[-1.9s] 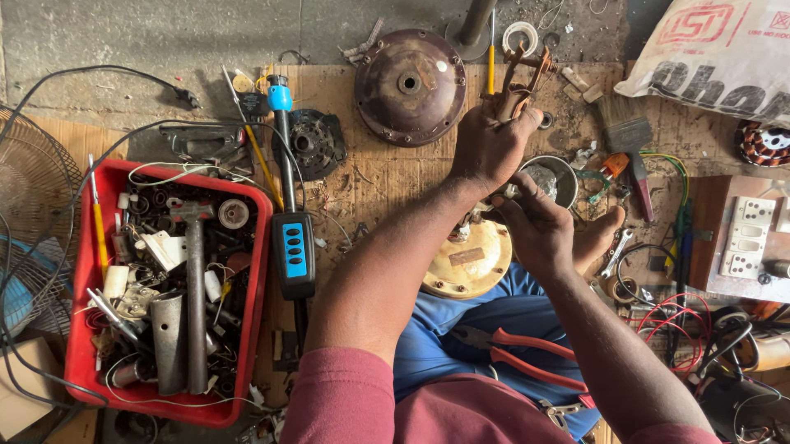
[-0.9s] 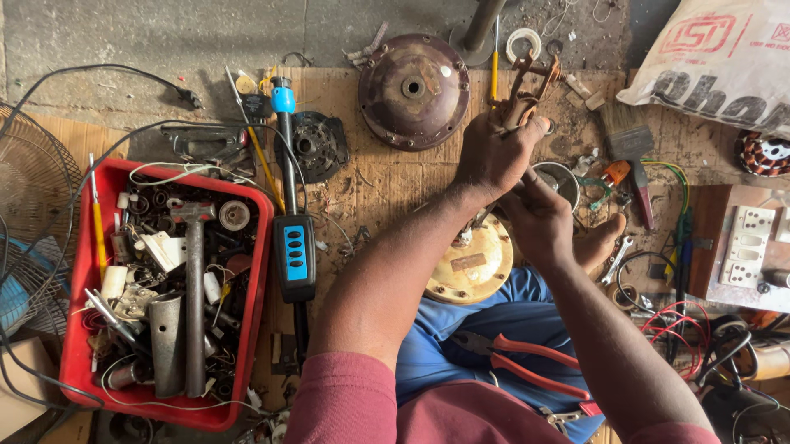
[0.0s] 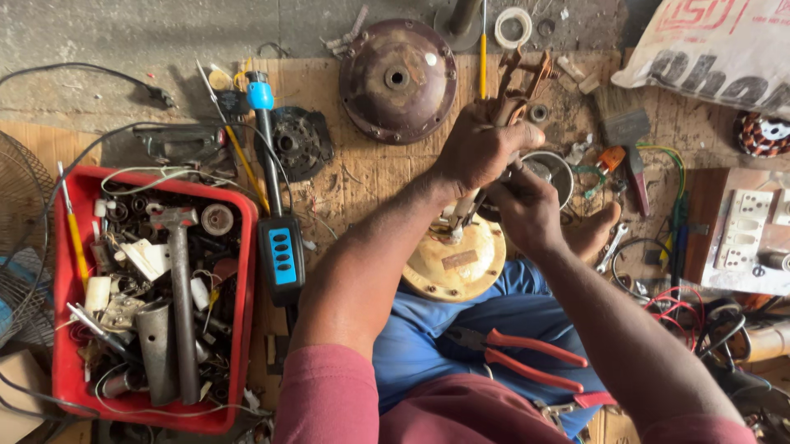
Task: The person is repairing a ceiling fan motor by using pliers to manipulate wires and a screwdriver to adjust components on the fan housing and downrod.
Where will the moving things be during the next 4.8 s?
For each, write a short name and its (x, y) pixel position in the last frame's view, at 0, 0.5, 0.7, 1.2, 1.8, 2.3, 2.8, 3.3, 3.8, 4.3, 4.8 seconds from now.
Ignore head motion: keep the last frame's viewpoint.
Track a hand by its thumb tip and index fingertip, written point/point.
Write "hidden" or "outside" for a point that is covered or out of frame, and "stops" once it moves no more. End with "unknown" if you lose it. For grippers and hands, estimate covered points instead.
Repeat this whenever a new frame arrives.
cream ceiling fan motor with downrod: (454, 242) (450, 248) (451, 245) (454, 243) (453, 243) (452, 243) (471, 238) (507, 225) (508, 221) (517, 213) (507, 212)
steel spanner: (476, 205) (475, 206) (472, 208) (473, 205) (470, 208) (476, 195) (505, 167) (534, 157) (611, 271) (575, 279) (575, 279)
left hand: (535, 138)/(530, 142) (537, 135)/(529, 135) (535, 125)/(496, 75) (562, 88)/(521, 106) (537, 115)/(520, 119) (531, 118)/(520, 114) (535, 101)/(513, 80) (531, 87)/(514, 79) (528, 91)/(506, 55) (533, 92)/(510, 72) (537, 97)/(515, 93)
right hand: (491, 183)/(491, 166) (490, 185)/(495, 162) (484, 185)/(488, 155) (487, 180)/(489, 158) (484, 177)/(480, 171) (481, 181)/(481, 163) (489, 169)/(507, 145) (547, 136)/(544, 132) (614, 266)/(617, 261) (637, 255)/(647, 254) (626, 257)/(639, 258)

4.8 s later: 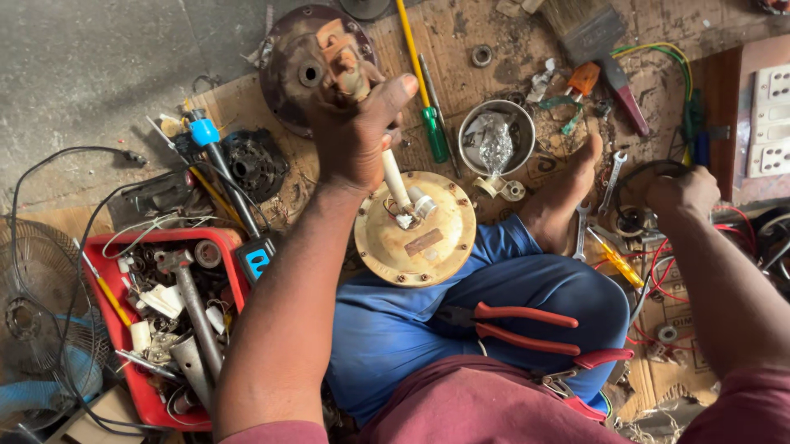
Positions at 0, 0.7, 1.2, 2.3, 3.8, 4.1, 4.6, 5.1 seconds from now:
cream ceiling fan motor with downrod: (411, 221) (379, 239) (366, 242) (377, 248) (384, 261) (394, 255) (408, 238) (409, 240)
left hand: (406, 82)/(381, 85) (406, 98)/(378, 109) (407, 103)/(389, 116) (412, 81)/(404, 79) (387, 81)/(370, 94) (401, 79)/(397, 90) (374, 79)/(360, 77) (381, 82)/(367, 88)
right hand: (663, 178)/(681, 175) (435, 216)/(434, 209) (426, 225)/(424, 215) (422, 226)/(417, 205) (424, 230)/(428, 203) (425, 230)/(423, 208) (425, 229)/(419, 214) (420, 220)/(428, 220)

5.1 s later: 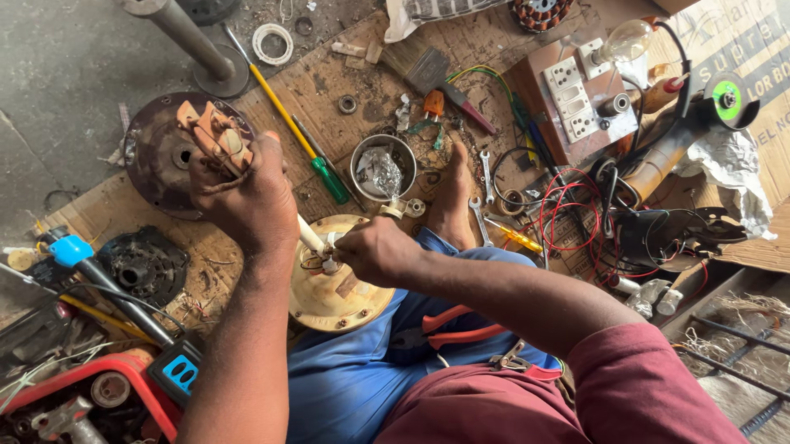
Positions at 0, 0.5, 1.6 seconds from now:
cream ceiling fan motor with downrod: (331, 268) (323, 284) (312, 290)
right hand: (337, 257)/(344, 256) (337, 251)/(339, 247) (353, 251)/(343, 228)

